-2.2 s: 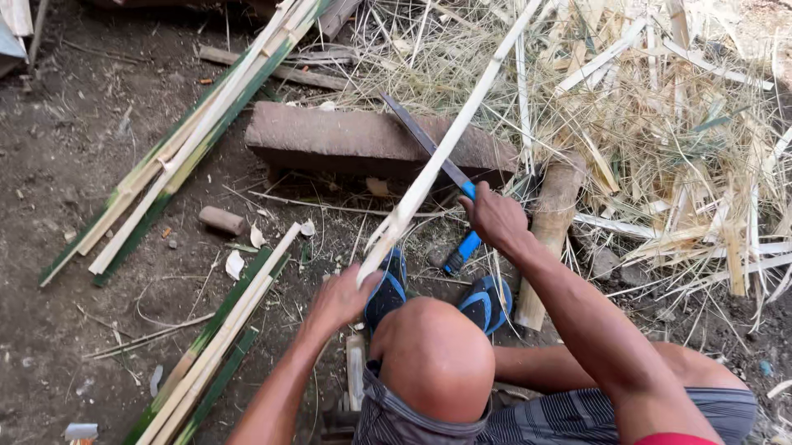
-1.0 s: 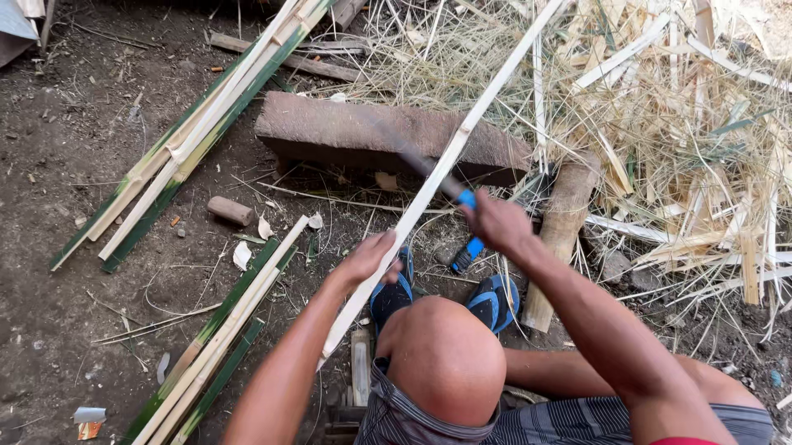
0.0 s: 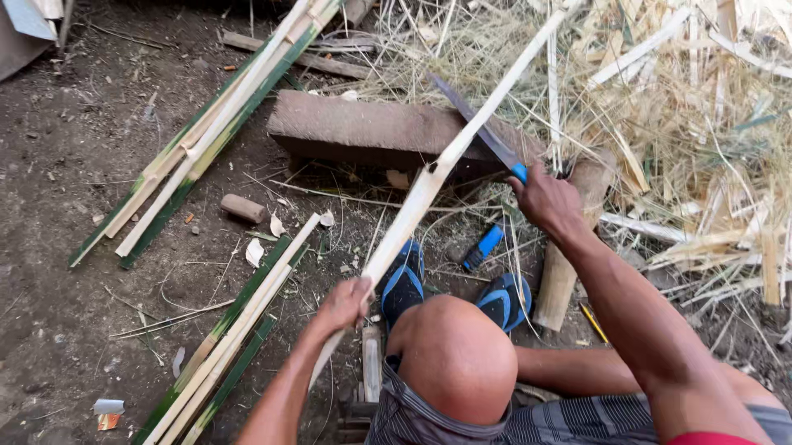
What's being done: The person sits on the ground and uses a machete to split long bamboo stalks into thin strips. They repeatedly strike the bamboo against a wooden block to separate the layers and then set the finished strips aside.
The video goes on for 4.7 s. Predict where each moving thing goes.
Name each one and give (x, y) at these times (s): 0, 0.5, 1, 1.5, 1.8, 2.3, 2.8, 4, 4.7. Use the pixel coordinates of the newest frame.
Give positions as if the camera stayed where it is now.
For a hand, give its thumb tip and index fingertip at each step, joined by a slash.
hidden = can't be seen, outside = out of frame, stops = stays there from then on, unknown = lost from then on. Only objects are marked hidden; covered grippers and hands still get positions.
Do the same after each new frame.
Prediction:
machete with blue handle: (488, 136) (459, 147) (430, 183) (450, 181) (470, 162) (524, 136) (485, 154) (484, 181) (469, 136)
long bamboo strip with green skin: (424, 192) (421, 186) (430, 194) (422, 210) (416, 224) (414, 227) (407, 223) (440, 172) (407, 211)
pale inner bamboo layer: hidden hidden hidden hidden hidden hidden (492, 121) (504, 88) (471, 125)
left hand: (364, 280)/(368, 298) (397, 249)/(388, 254) (410, 215)/(419, 228) (413, 228)/(423, 229) (398, 246)/(399, 264) (387, 281)/(381, 273) (392, 205)/(397, 210) (444, 193)/(422, 165) (389, 240)/(371, 217)
right hand: (509, 181)/(532, 184) (490, 190)/(506, 187) (478, 210)/(496, 205) (486, 211)/(507, 209) (502, 204)/(517, 206) (527, 199)/(542, 207) (506, 211)/(529, 208) (504, 233)/(519, 217) (500, 179)/(522, 186)

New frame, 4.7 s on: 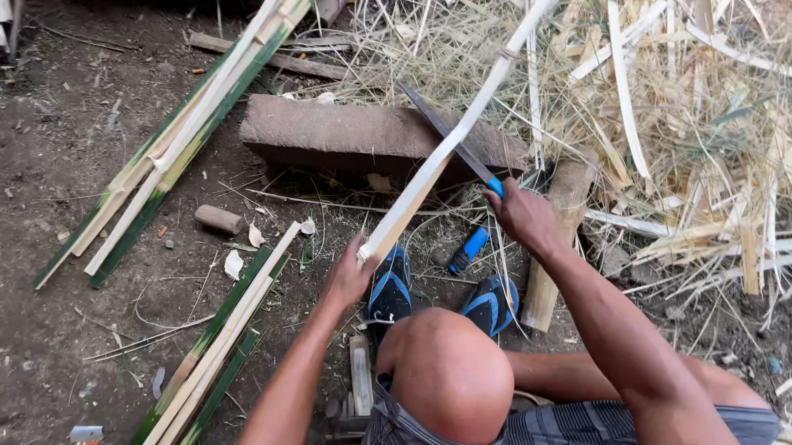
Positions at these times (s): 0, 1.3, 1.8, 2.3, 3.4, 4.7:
machete with blue handle: (458, 146) (407, 203) (502, 126) (467, 157) (430, 189) (476, 138)
long bamboo strip with green skin: (396, 222) (404, 232) (406, 212) (389, 244) (409, 237) (397, 260)
pale inner bamboo layer: (460, 133) (473, 135) (478, 128) (470, 151) (452, 186) (448, 187)
left hand: (379, 253)/(359, 228) (384, 255)/(388, 267) (405, 207)/(413, 213) (370, 270)/(373, 287) (421, 224)/(418, 237) (396, 259)/(401, 277)
right hand: (490, 190)/(512, 196) (487, 206)/(510, 200) (520, 183)/(542, 190) (506, 201)/(527, 202) (485, 223)/(501, 208) (503, 180)/(529, 183)

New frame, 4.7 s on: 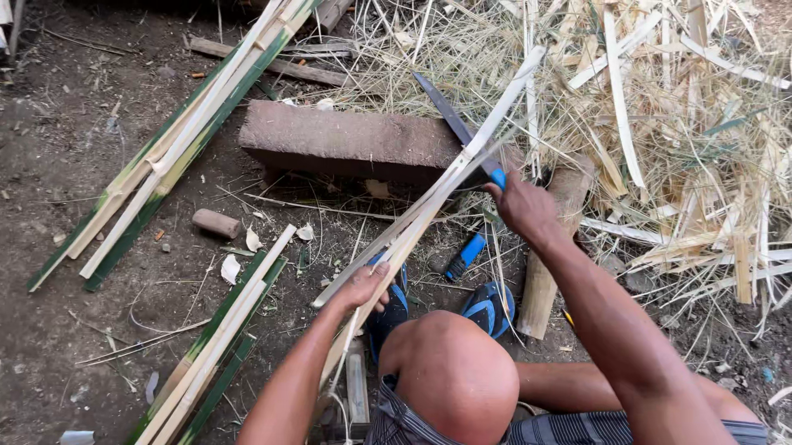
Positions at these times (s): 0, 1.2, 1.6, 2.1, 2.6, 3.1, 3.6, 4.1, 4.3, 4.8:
machete with blue handle: (465, 138) (490, 175) (495, 173) (491, 170) (437, 143) (433, 174) (485, 189) (485, 199) (492, 186) (480, 196)
long bamboo strip with green skin: (390, 262) (382, 229) (398, 229) (403, 194) (368, 246) (368, 246) (368, 246) (321, 231) (316, 234) (331, 256)
pale inner bamboo layer: (439, 188) (368, 195) (375, 184) (398, 187) (362, 160) (339, 184) (433, 2) (440, 43) stops
left hand: (388, 261)/(394, 278) (386, 203)/(377, 210) (398, 208)/(353, 181) (410, 198)/(400, 171) (359, 167)/(359, 165) (356, 175)/(351, 171) (428, 53)/outside (322, 238)/(317, 229) (328, 235)/(326, 229) (340, 248)/(333, 227)
right hand: (493, 180)/(519, 183) (491, 218)/(494, 229) (491, 231)/(487, 247) (493, 237)/(484, 252) (459, 229)/(453, 219) (453, 223)/(453, 236) (498, 250)/(490, 265) (491, 251)/(498, 255) (492, 245)/(494, 254) (492, 248)/(505, 245)

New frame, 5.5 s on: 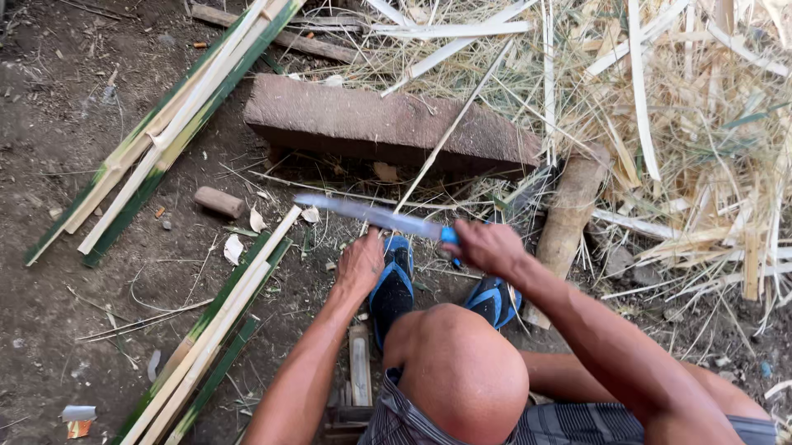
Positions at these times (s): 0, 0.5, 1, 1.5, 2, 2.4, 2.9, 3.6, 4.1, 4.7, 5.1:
machete with blue handle: (390, 220) (393, 221) (399, 198) (560, 103) (545, 106) (457, 170) (396, 230) (482, 142) (393, 227) (436, 177) (386, 231)
long bamboo strip with green skin: (369, 245) (369, 244) (367, 244) (350, 265) (351, 269) (356, 263) (354, 259) (346, 264) (342, 263) (335, 264) (347, 264)
left hand: (377, 234)/(374, 226) (381, 246)/(373, 235) (373, 241)/(374, 252) (360, 261)/(356, 260) (356, 270)/(350, 274) (366, 257)/(360, 243) (365, 252)/(356, 241) (357, 259)/(355, 255) (357, 251)/(353, 257) (350, 253)/(349, 254) (355, 258)/(351, 257)
right hand: (444, 235)/(467, 227) (459, 238)/(473, 233) (460, 232)/(480, 229) (549, 156)/(560, 178) (542, 156)/(557, 169) (492, 203)/(505, 198) (451, 252)/(473, 243) (503, 187)/(523, 194) (453, 248)/(466, 235) (475, 217)/(486, 210) (448, 252)/(465, 241)

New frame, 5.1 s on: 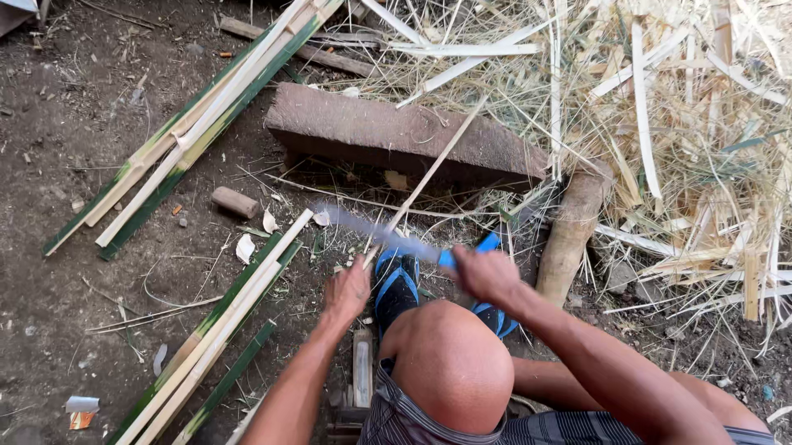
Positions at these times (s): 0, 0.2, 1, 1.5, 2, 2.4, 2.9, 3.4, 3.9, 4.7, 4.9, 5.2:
machete with blue handle: (396, 240) (501, 149) (535, 164) (516, 195) stops
long bamboo strip with green skin: (356, 272) (354, 274) (351, 271) (351, 266) (312, 279) (336, 287) (356, 311) (557, 285) (666, 235) (712, 250) (730, 250) (700, 202)
left hand: (365, 267)/(361, 266) (365, 271)/(360, 266) (346, 280)/(342, 267) (369, 275)/(367, 264) (291, 289)/(301, 278) (246, 392)/(260, 331) (337, 388)/(307, 327) (629, 347)/(600, 288) (791, 299)/outside outside (737, 241)/(724, 197) (727, 201)/(720, 172)
right hand: (456, 262)/(473, 253) (522, 187)/(542, 196) (527, 207)/(544, 215) (470, 246)/(489, 252) (370, 231)/(385, 222) (343, 286)/(339, 279) (373, 309)/(364, 282) (591, 216)/(607, 213) (683, 188)/(697, 187) (713, 242)/(726, 255) (761, 327)/outside (693, 333)/(696, 329)

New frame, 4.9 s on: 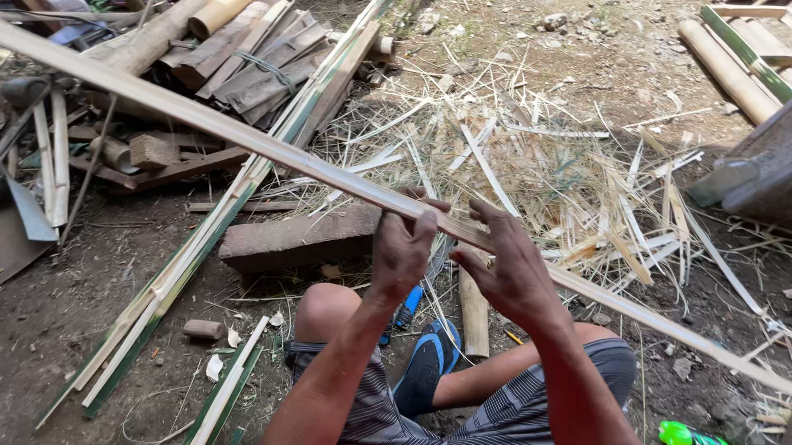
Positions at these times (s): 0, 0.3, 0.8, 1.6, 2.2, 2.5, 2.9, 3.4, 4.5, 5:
machete with blue handle: (388, 244) (388, 244) (388, 244) (388, 244) (419, 259) (414, 239) (370, 242) (330, 300) (330, 297) (328, 293)
long bamboo strip with green skin: (427, 216) (461, 200) (522, 255) (432, 207) (354, 256) (345, 273) (343, 280) (344, 285) (339, 281) (344, 266)
left hand: (431, 211)/(425, 190) (466, 194)/(465, 179) (532, 316)/(547, 330) (435, 220)/(435, 215) (338, 299)/(331, 274) (338, 299)/(327, 279) (328, 318)/(316, 291) (325, 322)/(322, 326) (319, 322)/(321, 323) (318, 318)/(313, 321)
right hand: (456, 254)/(479, 201) (503, 290)/(517, 289) (508, 216)/(526, 207) (455, 245)/(441, 242) (410, 311)/(417, 307) (412, 292)/(427, 289) (399, 282)/(415, 275) (385, 306)/(403, 294) (394, 302)/(412, 291) (385, 309)/(405, 301)

